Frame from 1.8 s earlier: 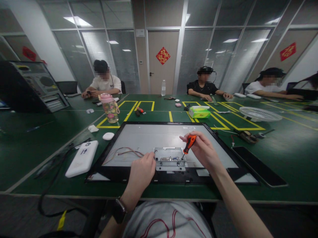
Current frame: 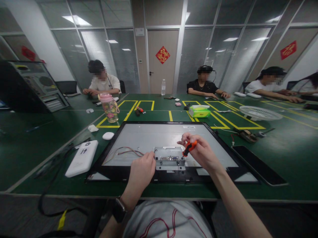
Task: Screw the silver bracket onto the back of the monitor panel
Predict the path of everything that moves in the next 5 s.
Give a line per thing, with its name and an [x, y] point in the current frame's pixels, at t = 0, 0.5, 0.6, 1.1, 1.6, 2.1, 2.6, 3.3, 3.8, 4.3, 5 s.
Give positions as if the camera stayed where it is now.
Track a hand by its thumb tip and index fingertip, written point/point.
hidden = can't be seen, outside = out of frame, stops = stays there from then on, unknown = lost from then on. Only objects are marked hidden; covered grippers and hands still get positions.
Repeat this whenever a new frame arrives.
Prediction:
right hand: [196, 143]/[191, 144] [196, 142]/[192, 143] [195, 141]/[190, 140] [195, 139]/[188, 139] [195, 137]/[189, 133] [194, 137]/[189, 130] [195, 138]/[190, 138] [195, 140]/[192, 142] [196, 148]/[194, 148] [196, 144]/[190, 149] [199, 140]/[193, 144]

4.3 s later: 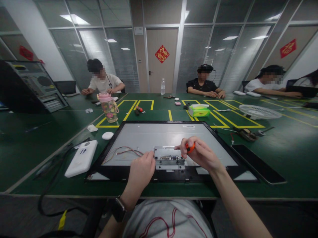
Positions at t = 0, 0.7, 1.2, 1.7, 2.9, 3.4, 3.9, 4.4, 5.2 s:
orange and black screwdriver: [188, 148] [189, 148] [188, 145] [187, 143] [173, 147] [173, 147] [186, 139] [219, 148] [217, 149]
left hand: [151, 158]/[153, 160] [151, 158]/[153, 159] [151, 158]/[153, 159] [151, 158]/[153, 159] [151, 158]/[153, 160] [156, 162]/[160, 163] [158, 163]/[161, 165] [158, 162]/[160, 166] [155, 159]/[158, 159]
right hand: [196, 144]/[190, 148] [198, 139]/[193, 143] [189, 139]/[188, 136] [187, 135]/[186, 136] [174, 140]/[174, 142] [175, 139]/[174, 140] [192, 131]/[190, 133] [234, 142]/[225, 145] [231, 141]/[223, 144]

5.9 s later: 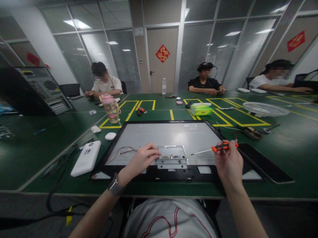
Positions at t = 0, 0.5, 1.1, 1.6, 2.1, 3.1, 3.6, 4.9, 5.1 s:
orange and black screwdriver: [219, 147] [218, 148] [218, 147] [218, 147] [218, 147] [172, 142] [172, 143] [167, 144] [164, 144]
left hand: [159, 154]/[161, 158] [159, 159]/[161, 160] [161, 159]/[164, 162] [162, 161]/[163, 165] [160, 162]/[162, 166] [157, 167]/[163, 165] [158, 168]/[163, 165] [154, 155]/[158, 149] [152, 154]/[155, 148]
right hand: [233, 140]/[225, 142] [231, 139]/[225, 142] [231, 139]/[224, 142] [231, 139]/[223, 142] [231, 139]/[223, 142] [171, 135]/[173, 138] [170, 136]/[172, 140] [161, 140]/[164, 134] [168, 137]/[159, 134]

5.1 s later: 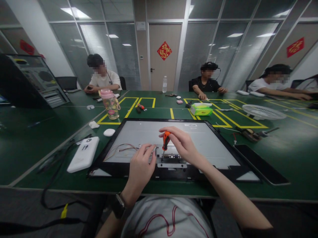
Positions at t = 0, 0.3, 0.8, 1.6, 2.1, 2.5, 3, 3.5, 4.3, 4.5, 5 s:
left hand: [152, 152]/[156, 147] [149, 155]/[157, 149] [151, 156]/[158, 152] [152, 156]/[155, 152] stops
right hand: [170, 136]/[161, 132] [168, 138]/[168, 135] [175, 131]/[170, 127] [174, 135]/[169, 133] [174, 133]/[169, 130] [174, 135]/[167, 127] [171, 138]/[169, 132] [166, 142]/[167, 135] [174, 136]/[165, 130] [172, 136]/[164, 129] [170, 138]/[166, 128]

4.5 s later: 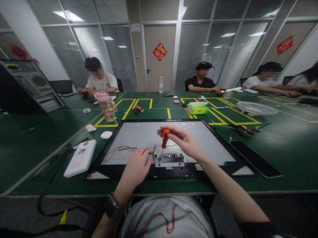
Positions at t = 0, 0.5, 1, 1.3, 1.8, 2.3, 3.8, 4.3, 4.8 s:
orange and black screwdriver: [164, 141] [167, 142] [181, 131] [188, 138] [188, 139] [186, 145] [186, 141] [185, 143] [183, 144]
right hand: [167, 136]/[160, 129] [166, 137]/[162, 128] [182, 128]/[187, 117] [188, 131]/[191, 123] [187, 133]/[190, 124] [188, 142]/[188, 131] [187, 134]/[184, 130] [189, 135]/[185, 130] [188, 136]/[181, 134]

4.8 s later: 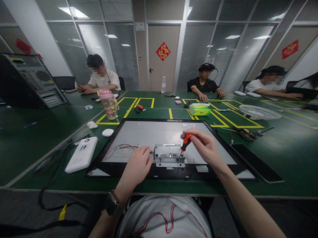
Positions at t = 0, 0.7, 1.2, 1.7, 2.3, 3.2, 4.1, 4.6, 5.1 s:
orange and black screwdriver: [185, 145] [183, 143] [186, 143] [185, 144] [183, 143] [188, 143] [188, 144] [188, 144] [179, 141]
right hand: [190, 137]/[184, 135] [187, 137]/[181, 134] [185, 138]/[184, 135] [188, 139]/[182, 135] [184, 139]/[180, 131] [189, 135]/[186, 130] [190, 139]/[187, 133] [192, 141]/[188, 132] [185, 138]/[189, 128]

